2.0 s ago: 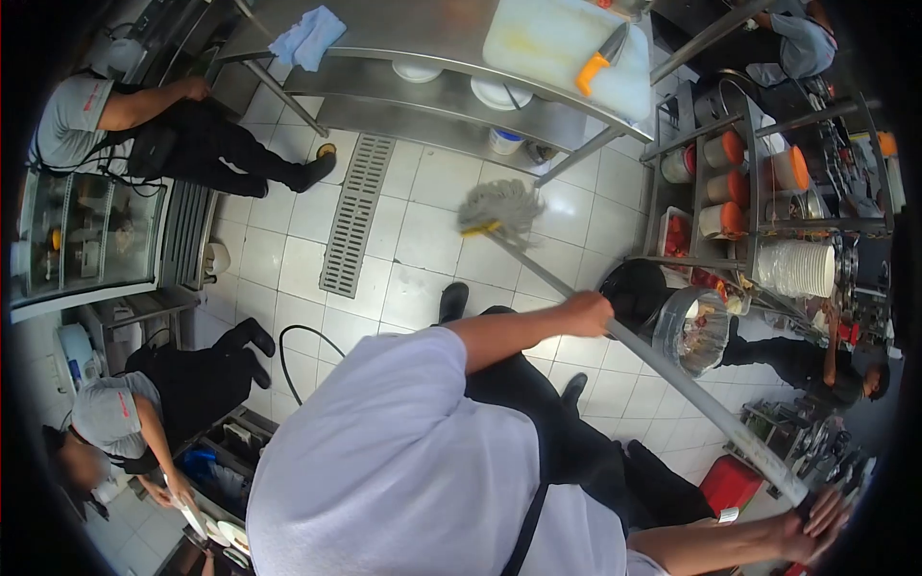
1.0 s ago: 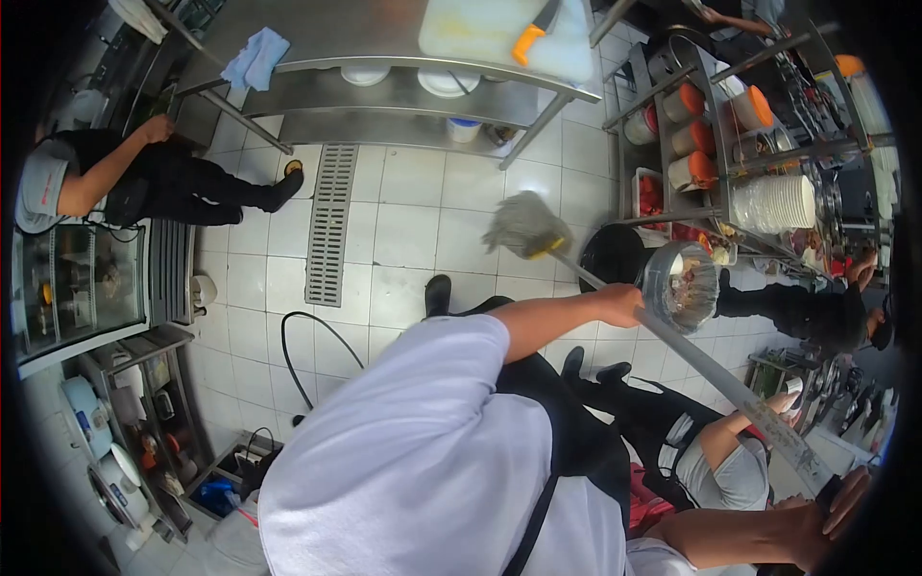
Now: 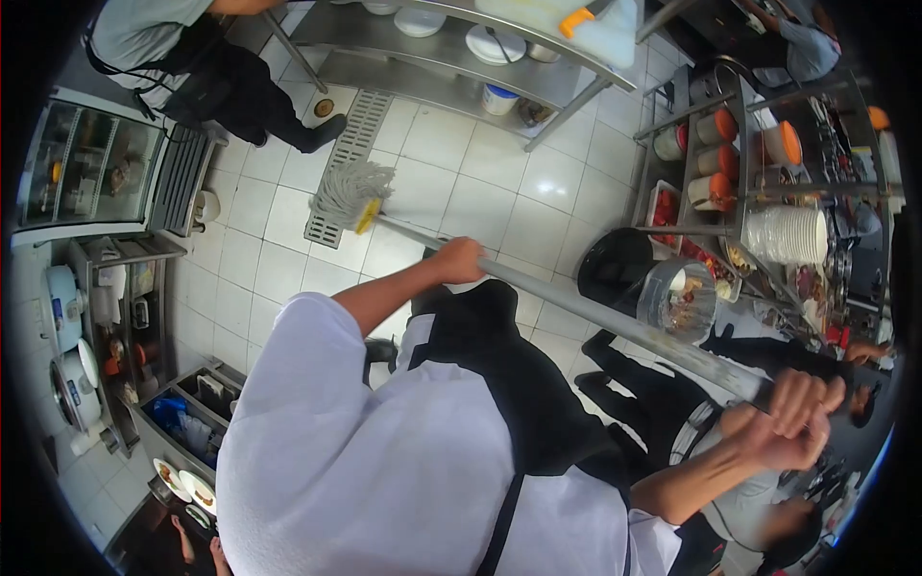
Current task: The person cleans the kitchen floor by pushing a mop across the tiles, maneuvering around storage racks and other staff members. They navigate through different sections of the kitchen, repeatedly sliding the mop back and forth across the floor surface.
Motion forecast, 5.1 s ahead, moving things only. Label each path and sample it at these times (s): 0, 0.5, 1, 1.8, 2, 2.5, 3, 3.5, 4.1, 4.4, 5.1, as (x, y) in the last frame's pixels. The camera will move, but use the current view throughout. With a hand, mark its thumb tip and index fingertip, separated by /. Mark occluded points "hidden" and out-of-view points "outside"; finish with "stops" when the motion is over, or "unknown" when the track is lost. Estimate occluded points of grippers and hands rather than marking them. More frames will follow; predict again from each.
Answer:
string mop with long gray handle and yellow clamp: (497, 269) (637, 393) (427, 370) (174, 344) (148, 339) (79, 249) (93, 311) (99, 209) (79, 177) (68, 187) (94, 179)
left hand: (480, 272)/(477, 268) (622, 375)/(617, 371) (468, 337)/(463, 330) (233, 285)/(231, 298) (209, 274)/(210, 289) (112, 239)/(108, 230) (59, 414)/(58, 411) (69, 265)/(69, 266) (61, 225)/(61, 225) unknown

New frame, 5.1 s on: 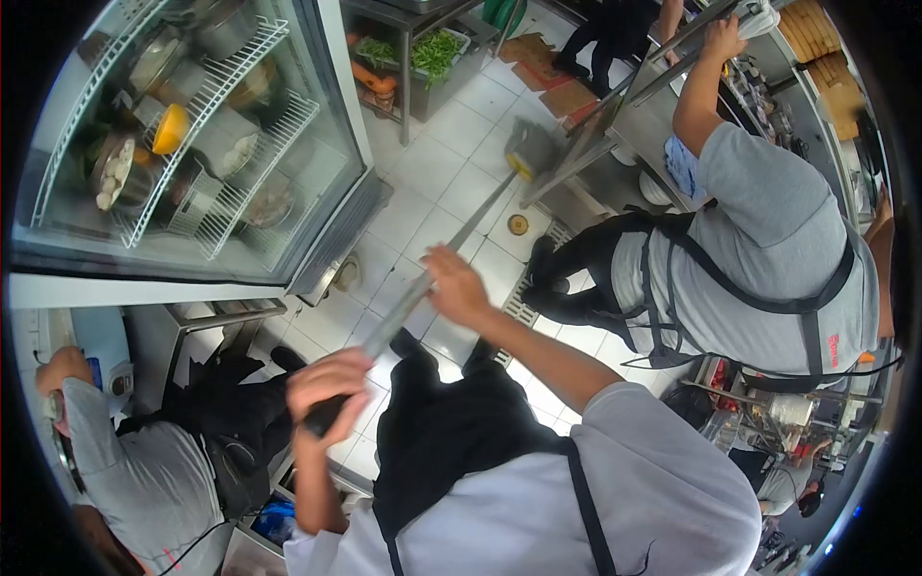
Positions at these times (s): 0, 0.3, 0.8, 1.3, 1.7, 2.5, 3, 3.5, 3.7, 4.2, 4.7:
string mop with long gray handle and yellow clamp: (418, 291) (357, 465) (505, 466) (533, 405) (606, 559) (573, 507) (632, 547) (571, 525) (619, 552) (600, 569) (583, 571)
right hand: (425, 285)/(428, 263) (365, 440)/(370, 429) (482, 418)/(477, 414) (497, 358)/(493, 345) (566, 529)/(568, 515) (547, 455)/(542, 458) (623, 518)/(619, 517) (543, 484)/(538, 486) (593, 514)/(590, 516) (558, 526)/(557, 529) (545, 537)/(542, 529)

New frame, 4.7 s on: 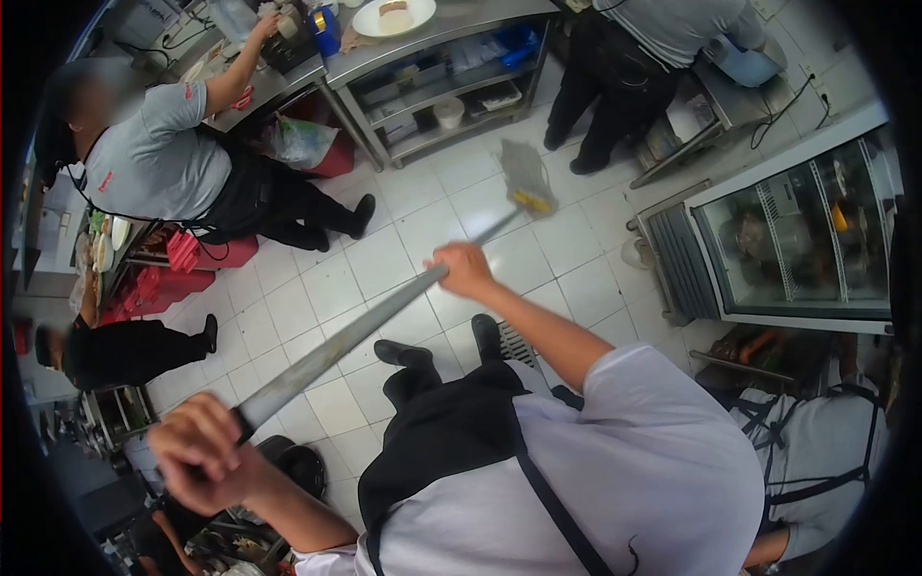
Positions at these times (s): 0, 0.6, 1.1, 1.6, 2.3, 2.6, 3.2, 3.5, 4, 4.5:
string mop with long gray handle and yellow clamp: (425, 279) (407, 378) (352, 302) (344, 450) (314, 406) (295, 443) (223, 419) (210, 459) (193, 391) (186, 395)
left hand: (166, 457)/(197, 462) outside (249, 532)/(276, 540) unknown
right hand: (428, 266)/(441, 271) (425, 349)/(425, 347) (377, 278)/(377, 273) (390, 408)/(390, 405) (369, 374)/(365, 369) (365, 416)/(363, 413) (289, 395)/(286, 390) (278, 437)/(276, 435) (248, 367)/(244, 364) unknown

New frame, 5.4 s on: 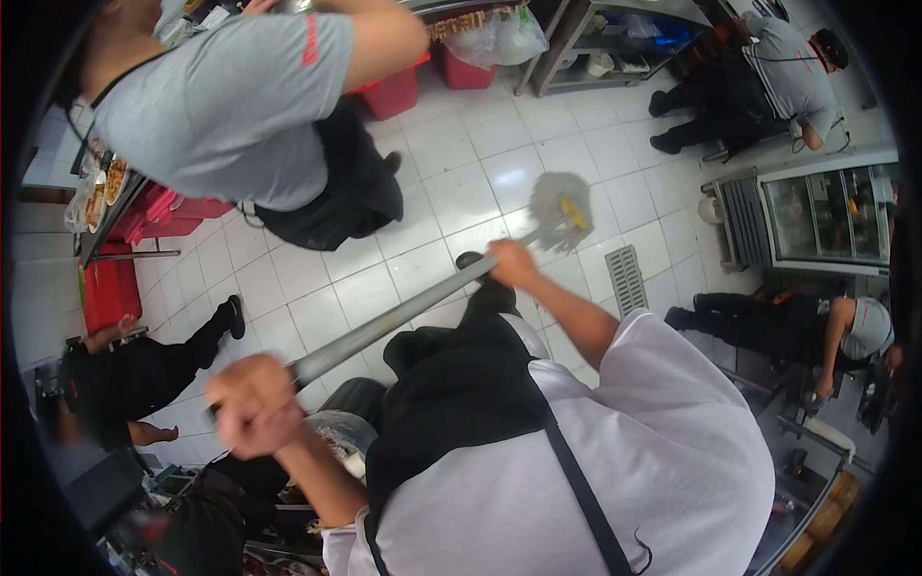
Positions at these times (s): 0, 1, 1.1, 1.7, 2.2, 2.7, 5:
string mop with long gray handle and yellow clamp: (473, 272) (245, 302) (271, 277) (289, 242) (200, 316) (260, 354) (94, 258)
right hand: (491, 260)/(495, 258) (279, 309)/(285, 305) (305, 292)/(309, 289) (350, 257)/(359, 255) (262, 309)/(263, 300) (339, 342)/(346, 345) (123, 247)/(124, 247)

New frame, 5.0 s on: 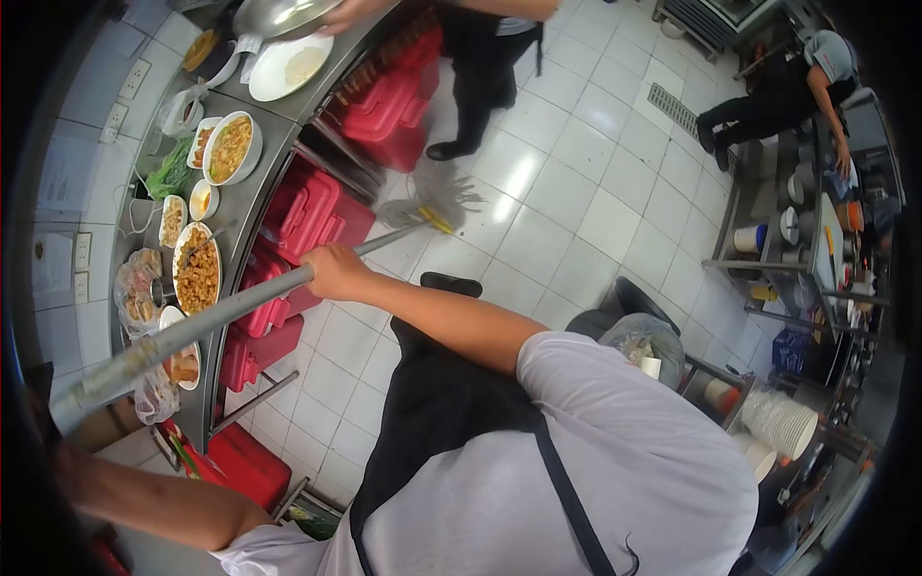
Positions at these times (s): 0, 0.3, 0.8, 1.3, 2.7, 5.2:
string mop with long gray handle and yellow clamp: (295, 278) (405, 337) (396, 395) (221, 392) (200, 468) (219, 511)
right hand: (313, 278)/(315, 277) (409, 313)/(414, 312) (440, 352)/(441, 348) (258, 352)/(257, 347) (241, 415)/(242, 413) (256, 468)/(255, 464)

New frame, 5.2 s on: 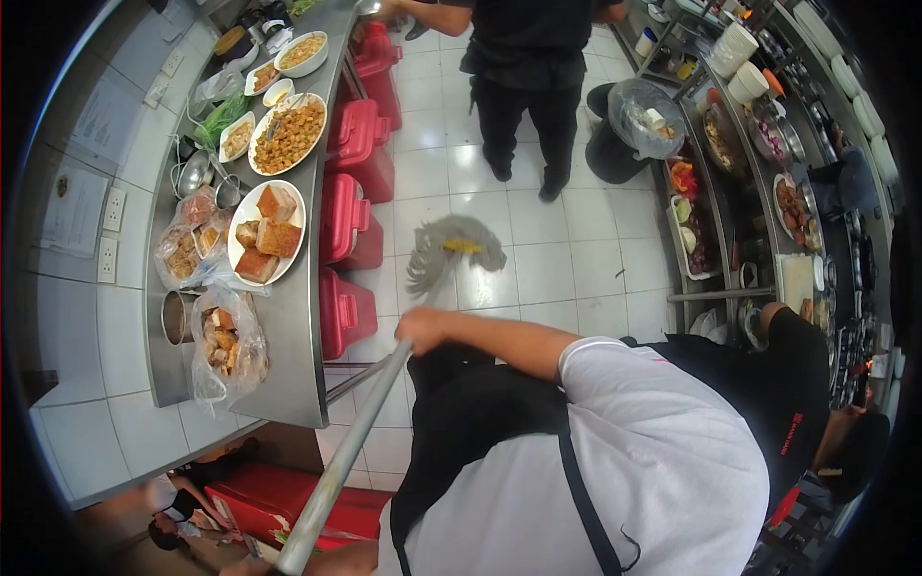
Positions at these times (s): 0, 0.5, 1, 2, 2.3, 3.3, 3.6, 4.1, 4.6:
string mop with long gray handle and yellow clamp: (398, 359) (526, 404) (516, 449) (442, 410) (471, 353) (586, 328) (621, 339) (622, 387) (668, 374)
right hand: (419, 334)/(415, 331) (476, 363)/(482, 359) (483, 402)/(482, 399) (444, 356)/(461, 358) (464, 319)/(470, 317) (549, 306)/(550, 304) (599, 328)/(602, 324) (585, 359)/(587, 361) (582, 345)/(589, 345)

